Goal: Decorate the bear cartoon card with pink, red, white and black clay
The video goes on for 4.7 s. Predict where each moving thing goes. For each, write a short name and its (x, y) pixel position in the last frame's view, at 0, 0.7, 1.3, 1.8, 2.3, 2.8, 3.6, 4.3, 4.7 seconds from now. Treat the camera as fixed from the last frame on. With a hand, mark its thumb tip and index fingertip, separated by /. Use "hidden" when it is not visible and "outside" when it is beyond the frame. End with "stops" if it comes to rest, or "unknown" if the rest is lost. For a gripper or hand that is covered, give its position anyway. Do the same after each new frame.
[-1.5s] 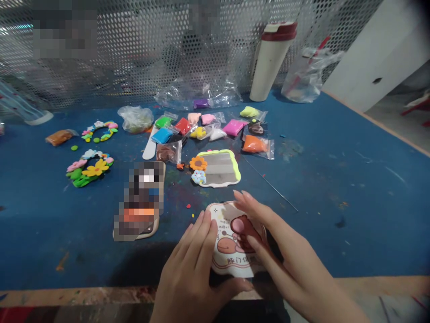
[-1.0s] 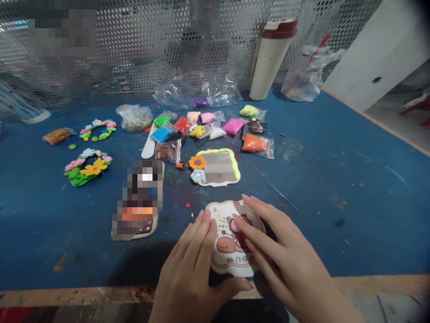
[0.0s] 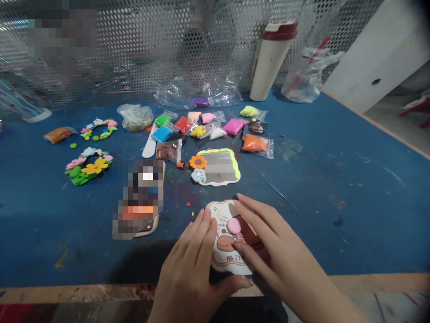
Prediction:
small lump of pink clay: (234, 226) (233, 227) (246, 223) (257, 220) (230, 227) (235, 226) (246, 224) (242, 254) (247, 247)
left hand: (253, 285)/(217, 224) (252, 284)/(217, 224) (251, 283)/(216, 224) (248, 277)/(217, 225) (248, 274)/(216, 226) (242, 268)/(216, 226) (244, 270)/(215, 226) (247, 277)/(217, 226) (248, 278)/(218, 226)
right hand: (241, 236)/(234, 206) (236, 234)/(230, 229) (252, 250)/(240, 248) (258, 215)/(245, 221) (247, 259)/(229, 230) (237, 255)/(224, 221) (253, 227)/(235, 221) (259, 271)/(236, 234) (265, 239)/(251, 210)

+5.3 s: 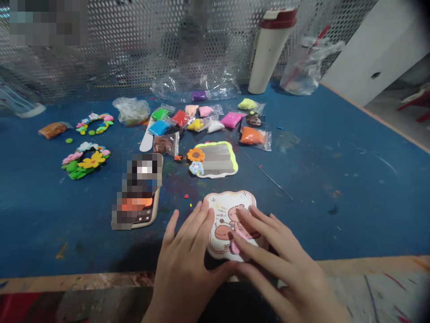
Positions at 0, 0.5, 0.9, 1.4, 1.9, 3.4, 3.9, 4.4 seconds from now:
small lump of pink clay: (237, 242) (252, 202) (227, 205) (235, 224) (235, 226) (228, 213) (235, 216) (243, 221)
right hand: (249, 255)/(232, 233) (252, 202)/(241, 184) (235, 207)/(228, 205) (249, 252)/(231, 227) (244, 228)/(228, 214) (241, 218)/(220, 198) (258, 257)/(229, 244) (246, 220)/(240, 203)

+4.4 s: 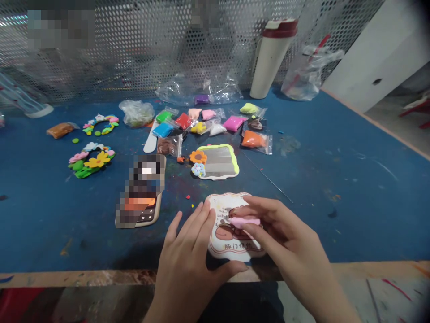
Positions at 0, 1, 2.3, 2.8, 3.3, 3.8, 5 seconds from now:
small lump of pink clay: (244, 222) (247, 227) (248, 227) (249, 204) (239, 219) (230, 211) (234, 205)
right hand: (247, 221)/(241, 204) (249, 224)/(249, 234) (244, 216)/(242, 232) (252, 210)/(248, 188) (242, 211)/(226, 204) (236, 204)/(223, 207) (245, 230)/(232, 209)

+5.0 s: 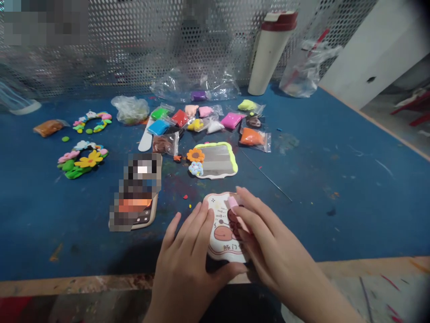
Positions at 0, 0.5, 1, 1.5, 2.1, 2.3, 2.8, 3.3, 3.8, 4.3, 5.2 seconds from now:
small lump of pink clay: (233, 205) (223, 213) (226, 212) (228, 211) hidden hidden hidden hidden hidden (234, 212) hidden
left hand: (244, 262)/(216, 218) (244, 260)/(217, 217) (242, 260)/(215, 218) (242, 262)/(215, 217) (245, 262)/(217, 217) (242, 261)/(213, 217) (245, 259)/(216, 217) (244, 258)/(217, 216) (245, 261)/(217, 219) (247, 263)/(216, 218) (236, 253)/(217, 218)
right hand: (244, 231)/(231, 209) (240, 223)/(232, 187) (241, 256)/(220, 228) (223, 210)/(217, 218) (238, 247)/(215, 222) (235, 225)/(219, 200) (240, 222)/(221, 201) (236, 219)/(222, 198) (232, 220)/(222, 192) (235, 219)/(223, 192) (228, 243)/(213, 211)

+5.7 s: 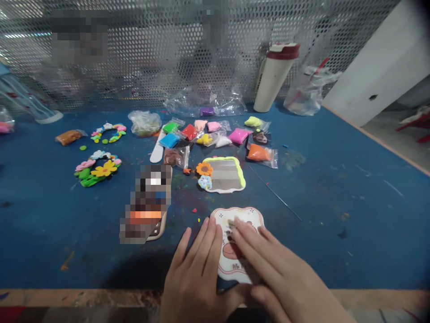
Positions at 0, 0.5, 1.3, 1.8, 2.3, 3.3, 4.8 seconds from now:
left hand: (250, 275)/(225, 232) (239, 274)/(220, 231) (238, 269)/(223, 232) (243, 272)/(223, 229) (240, 274)/(222, 233) (246, 275)/(225, 232) (251, 281)/(227, 236)
right hand: (239, 270)/(222, 230) (229, 258)/(217, 218) (240, 269)/(221, 235) (241, 256)/(229, 223) (219, 297)/(213, 233) (242, 260)/(226, 232) (255, 247)/(242, 215)

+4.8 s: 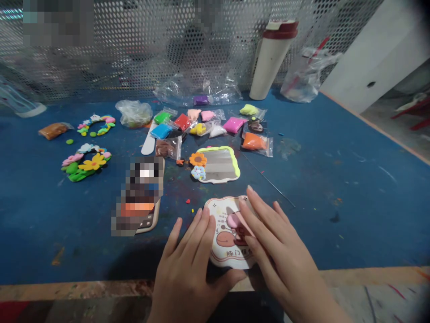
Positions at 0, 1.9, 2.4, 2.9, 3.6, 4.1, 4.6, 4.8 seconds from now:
left hand: (245, 269)/(221, 226) (235, 235)/(232, 209) (233, 234)/(237, 211) (242, 246)/(232, 210) (248, 256)/(244, 216) (237, 248)/(217, 207) stops

